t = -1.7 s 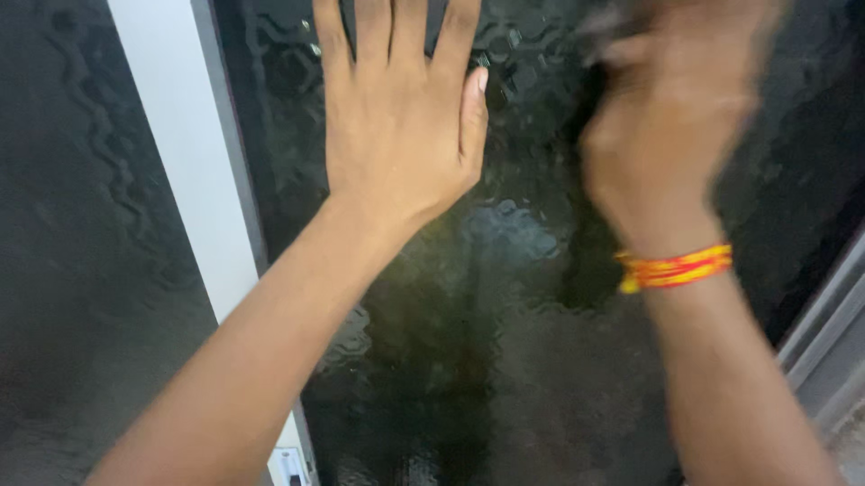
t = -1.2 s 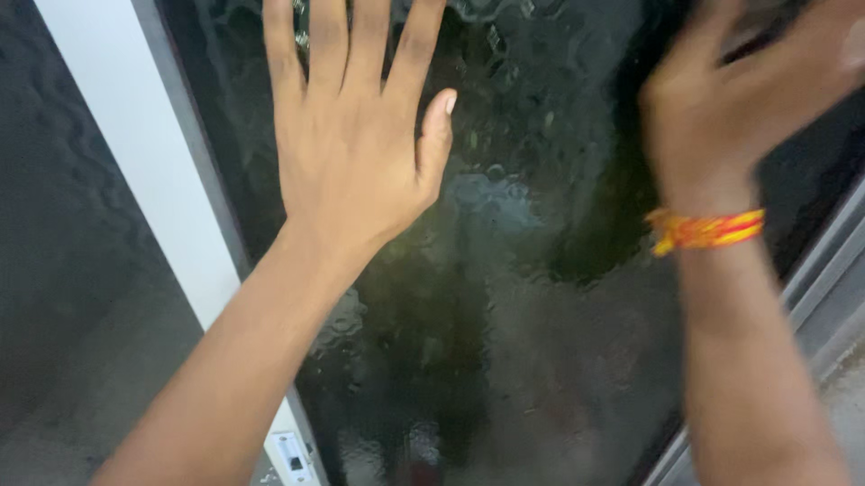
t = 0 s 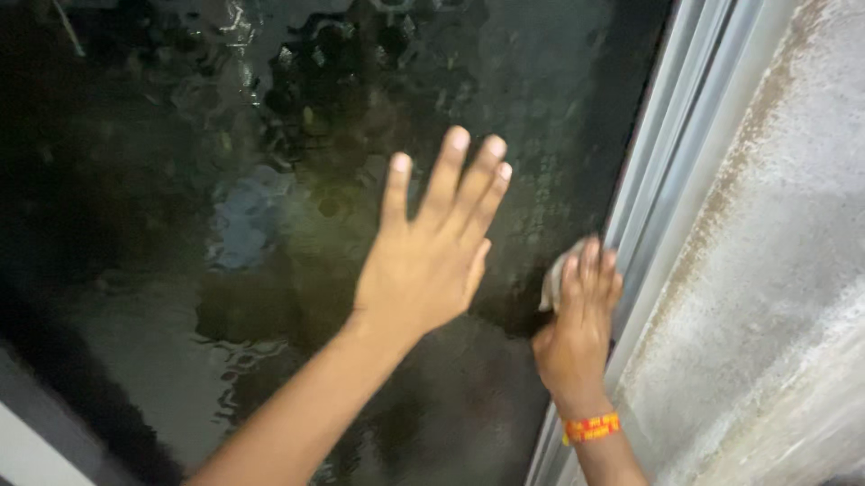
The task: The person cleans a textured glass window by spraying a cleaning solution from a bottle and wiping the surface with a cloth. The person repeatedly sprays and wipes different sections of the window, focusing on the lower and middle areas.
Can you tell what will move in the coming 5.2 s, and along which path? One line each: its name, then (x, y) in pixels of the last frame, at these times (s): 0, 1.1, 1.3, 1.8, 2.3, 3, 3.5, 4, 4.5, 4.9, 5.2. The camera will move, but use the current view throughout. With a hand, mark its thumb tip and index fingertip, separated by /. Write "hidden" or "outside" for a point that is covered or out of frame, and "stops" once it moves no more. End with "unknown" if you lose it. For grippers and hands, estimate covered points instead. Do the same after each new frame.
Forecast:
crumpled brown-and-white cloth: (574, 277) (615, 232) (626, 189) (535, 167) (393, 269) (335, 242) (295, 205) (143, 244) (88, 344) (185, 284) (319, 247)
left hand: (485, 240)/(501, 153) (564, 220)/(586, 133) (564, 222)/(587, 137) (380, 280)/(375, 203) (212, 328)/(148, 252) (120, 368)/(104, 295) (109, 405)/(110, 318) (36, 416)/(22, 341) (84, 462)/(42, 396) (158, 369)/(111, 313) (212, 374)/(189, 319)
right hand: (572, 301)/(576, 238) (633, 239)/(615, 194) (634, 232)/(631, 170) (484, 206)/(524, 130) (360, 286)/(351, 243) (313, 275)/(323, 222) (274, 239)/(278, 183) (100, 275)/(100, 235) (65, 376)/(2, 338) (175, 301)/(133, 266) (317, 276)/(281, 236)

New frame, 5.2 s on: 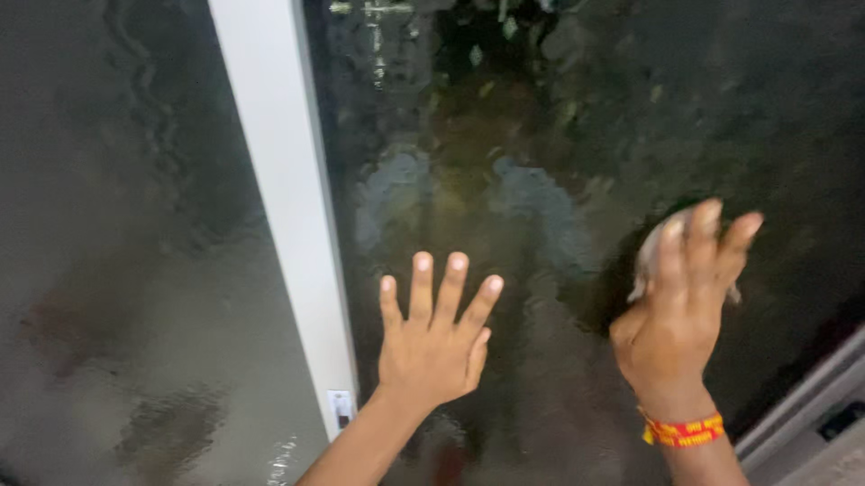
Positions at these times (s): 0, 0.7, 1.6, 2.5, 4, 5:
crumpled brown-and-white cloth: (680, 257) (665, 315) outside outside (780, 339) (528, 339)
left hand: (484, 329)/(496, 275) (619, 327)/(643, 259) (749, 310)/(820, 251) (749, 305)/(814, 257) (546, 377)/(557, 336) (440, 363)/(435, 327)
right hand: (646, 281)/(645, 231) (677, 332)/(674, 331) outside outside (747, 355)/(758, 320) (530, 353)/(533, 338)

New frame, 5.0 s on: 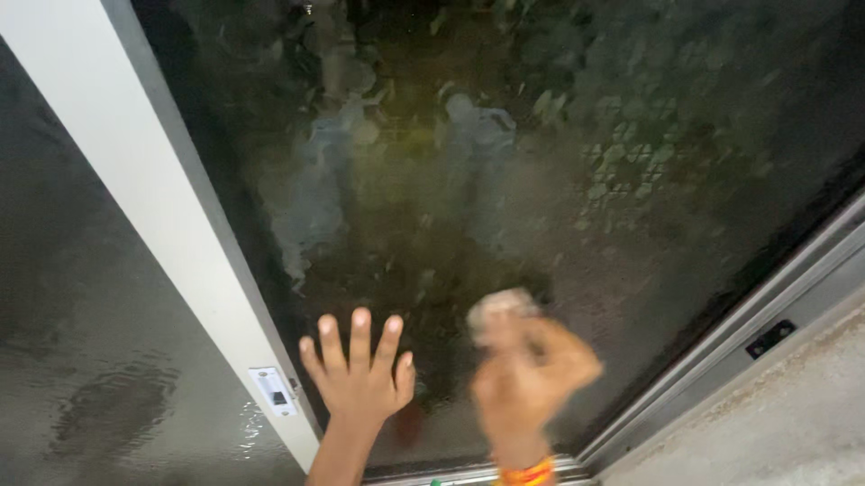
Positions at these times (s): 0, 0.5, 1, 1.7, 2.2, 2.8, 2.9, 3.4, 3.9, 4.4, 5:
crumpled brown-and-white cloth: (503, 317) (412, 332) (386, 340) (318, 335) (410, 282) (611, 275) (513, 268) (490, 266) (517, 210) (491, 74) outside
left hand: (406, 353)/(395, 315) (408, 368)/(377, 324) (396, 387)/(357, 330) (351, 405)/(332, 360) (385, 349)/(385, 304) (424, 239)/(431, 183) (431, 242)/(435, 194) (429, 259)/(454, 196) (451, 162)/(474, 96) (397, 86)/outside (373, 75)/outside
right hand: (507, 332)/(510, 316) (422, 365)/(420, 328) (389, 369)/(384, 330) (327, 355)/(315, 328) (402, 321)/(395, 281) (567, 282)/(592, 251) (484, 292)/(491, 264) (446, 284)/(460, 221) (490, 218)/(519, 157) (474, 97)/(476, 15) (424, 52)/outside

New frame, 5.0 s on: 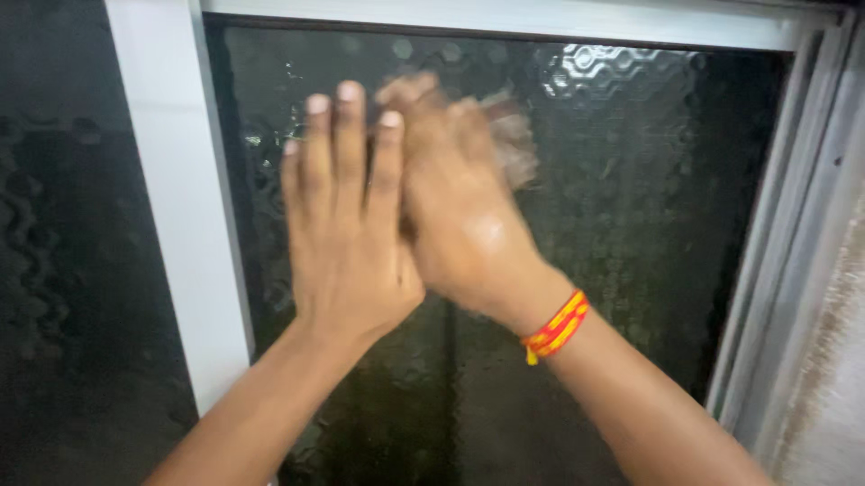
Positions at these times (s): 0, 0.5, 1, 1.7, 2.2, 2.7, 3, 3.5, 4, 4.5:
crumpled brown-and-white cloth: (473, 146) (655, 116) (451, 84) (483, 76) (480, 100) (815, 122) (616, 234) (620, 274) (603, 267) (703, 248)
left hand: (394, 217)/(389, 116) (387, 232)/(401, 126) (365, 209)/(363, 99) (389, 179)/(423, 66) (412, 212)/(435, 116) (537, 206)/(516, 95) (567, 221)/(572, 128) (557, 283)/(570, 202) (541, 272)/(529, 195) (518, 285)/(515, 218)
right hand: (436, 200)/(436, 124) (611, 119)/(660, 47) (412, 118)/(407, 20) (438, 102)/outside (420, 149)/(395, 56) (758, 141)/(838, 47) (593, 282)/(590, 218) (609, 274)/(635, 205) (554, 280)/(572, 220) (675, 248)/(723, 195)

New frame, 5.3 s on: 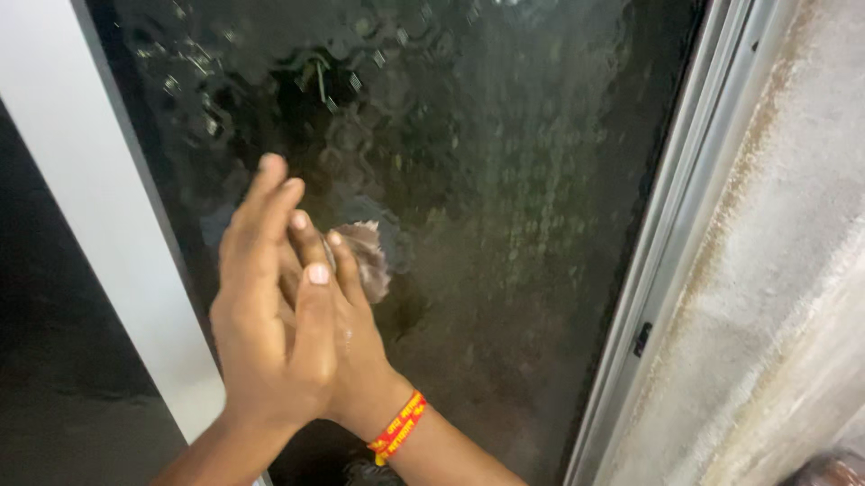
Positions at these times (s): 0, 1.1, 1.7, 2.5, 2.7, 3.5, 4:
crumpled brown-and-white cloth: (349, 263) (513, 291) (569, 255) (671, 137) (662, 220) (712, 181) (706, 200)
left hand: (312, 268)/(285, 187) (470, 272)/(491, 198) (518, 247)/(551, 173) (576, 221)/(610, 148) (612, 236)/(651, 159) (669, 220)/(702, 157) (666, 230)/(723, 171)
right hand: (283, 296)/(282, 229) (478, 308)/(510, 238) (530, 266)/(554, 198) (637, 168)/(679, 92) (644, 232)/(664, 166) (674, 240)/(725, 161) (645, 311)/(701, 241)

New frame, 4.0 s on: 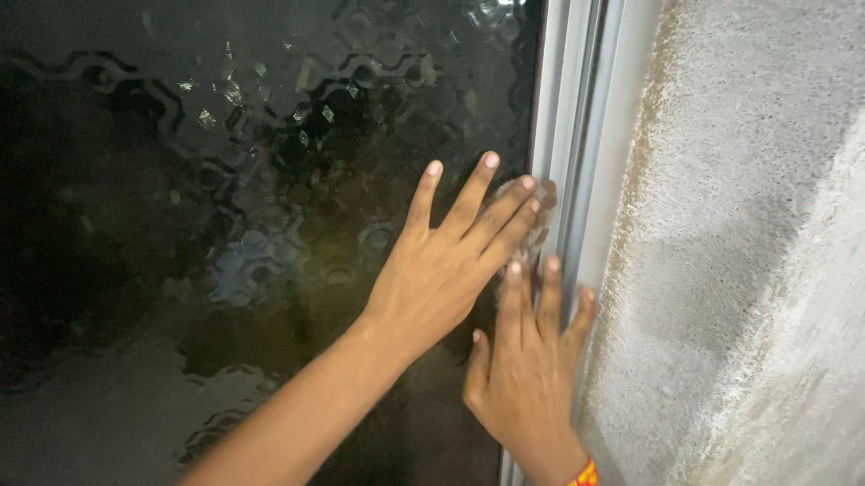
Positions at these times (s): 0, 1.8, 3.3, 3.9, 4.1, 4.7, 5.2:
crumpled brown-and-white cloth: (524, 223) outside (327, 291) (237, 420) (212, 439) outside (369, 398)
left hand: (491, 255)/(531, 194) outside (294, 336)/(300, 297) (244, 457)/(220, 426) (217, 481)/(205, 452) outside (360, 424)/(353, 391)
right hand: (482, 338)/(520, 267) (504, 94)/outside (301, 349)/(327, 289) (274, 437)/(251, 400) (240, 464)/(216, 416) (240, 485)/(218, 472) (391, 395)/(383, 378)

